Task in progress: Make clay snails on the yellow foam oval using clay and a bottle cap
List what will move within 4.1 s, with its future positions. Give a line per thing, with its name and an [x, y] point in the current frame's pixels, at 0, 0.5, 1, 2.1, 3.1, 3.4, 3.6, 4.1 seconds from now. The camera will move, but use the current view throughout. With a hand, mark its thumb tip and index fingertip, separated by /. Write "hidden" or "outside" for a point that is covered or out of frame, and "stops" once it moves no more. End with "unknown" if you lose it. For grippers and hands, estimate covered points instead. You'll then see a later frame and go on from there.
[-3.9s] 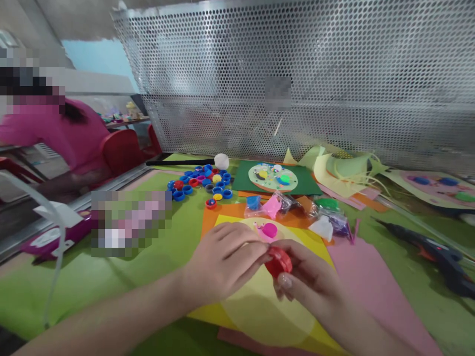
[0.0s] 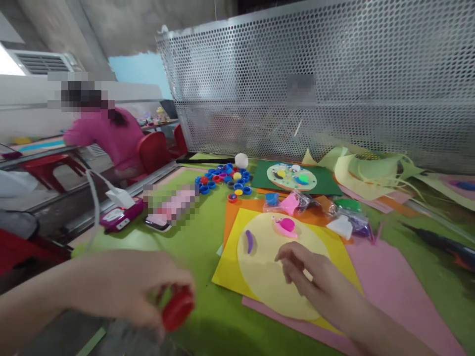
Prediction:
red bottle cap: hidden [221, 276] hidden [280, 256] [271, 251] stops
right hand: [286, 259]/[280, 265] [302, 266]/[284, 249] [289, 278]/[272, 277] [295, 257]/[286, 267] [284, 265]/[275, 257] [282, 274]/[276, 263] [278, 273]/[274, 265] [289, 257]/[279, 267]

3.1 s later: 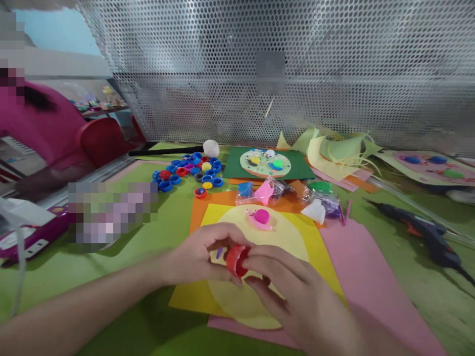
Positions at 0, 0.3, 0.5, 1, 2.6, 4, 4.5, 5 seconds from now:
red bottle cap: [237, 261] [240, 263] [240, 264] [242, 258] [236, 274] [252, 271] [254, 278] [251, 280]
left hand: [242, 287]/[245, 250] [244, 289]/[249, 253] [246, 290]/[251, 254] [247, 280]/[247, 248] [241, 297]/[253, 289] [258, 282]/[265, 281] [259, 292]/[268, 280] [254, 300]/[249, 291]
right hand: [253, 278]/[241, 270] [249, 293]/[242, 279] [245, 291]/[240, 281] [259, 267]/[249, 278] [244, 312]/[227, 265] [264, 268]/[240, 263] [272, 284]/[251, 264] [275, 288]/[263, 274]

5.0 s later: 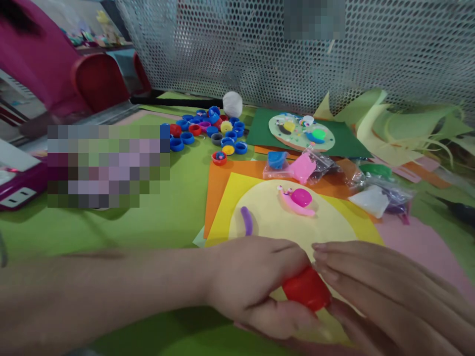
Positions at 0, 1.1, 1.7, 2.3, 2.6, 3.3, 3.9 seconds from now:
red bottle cap: [307, 288] [303, 287] [302, 292] [309, 298] [305, 292] [315, 306] [308, 301]
left hand: [335, 337]/[294, 296] [320, 316]/[282, 295] [320, 332]/[280, 296] [338, 342]/[294, 297] [332, 339]/[289, 292] [359, 355]/[303, 276] [331, 329]/[295, 268]
right hand: [344, 305]/[321, 280] [334, 284]/[327, 315] [333, 294]/[335, 326] [328, 283]/[331, 316] [336, 295]/[335, 316] [336, 289]/[347, 335] [308, 309]/[334, 331]

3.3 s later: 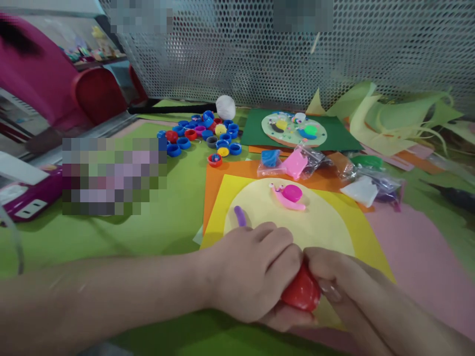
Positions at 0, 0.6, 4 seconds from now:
red bottle cap: [301, 289] [298, 286] [304, 196]
dark blue hot glue gun: [457, 197] [457, 197] outside
left hand: [333, 324]/[294, 265] [314, 306]/[287, 258] [308, 206]/[314, 178]
right hand: [319, 271]/[329, 311] [299, 294]/[322, 311] outside

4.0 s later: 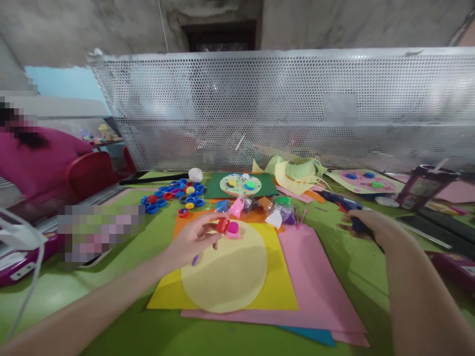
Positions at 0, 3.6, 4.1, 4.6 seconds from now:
red bottle cap: [222, 225] [208, 241] [204, 237] [206, 237]
dark blue hot glue gun: [349, 208] hidden hidden [263, 223]
left hand: [222, 230]/[228, 216] [206, 242]/[212, 244] [201, 238]/[211, 238] [203, 236]/[214, 236]

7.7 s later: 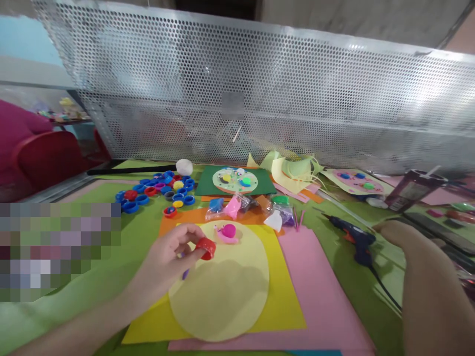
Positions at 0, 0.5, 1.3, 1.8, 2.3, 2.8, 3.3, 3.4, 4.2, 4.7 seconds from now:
red bottle cap: [206, 248] [208, 252] [212, 280] [216, 280] [236, 245] [228, 263] [230, 262] [229, 267] [224, 276] [235, 265]
purple clay roll: [186, 273] [186, 273] [186, 273] [186, 273] [186, 273] [180, 268] [204, 274] [204, 273] [205, 272] [211, 251]
left hand: [205, 244]/[201, 242] [208, 249]/[203, 246] [216, 280]/[210, 269] [221, 282]/[221, 248] [196, 239]/[178, 244] [188, 256]/[174, 278] [214, 258]/[204, 283] [213, 257]/[205, 284] [207, 256]/[204, 282] [202, 242]/[216, 254]

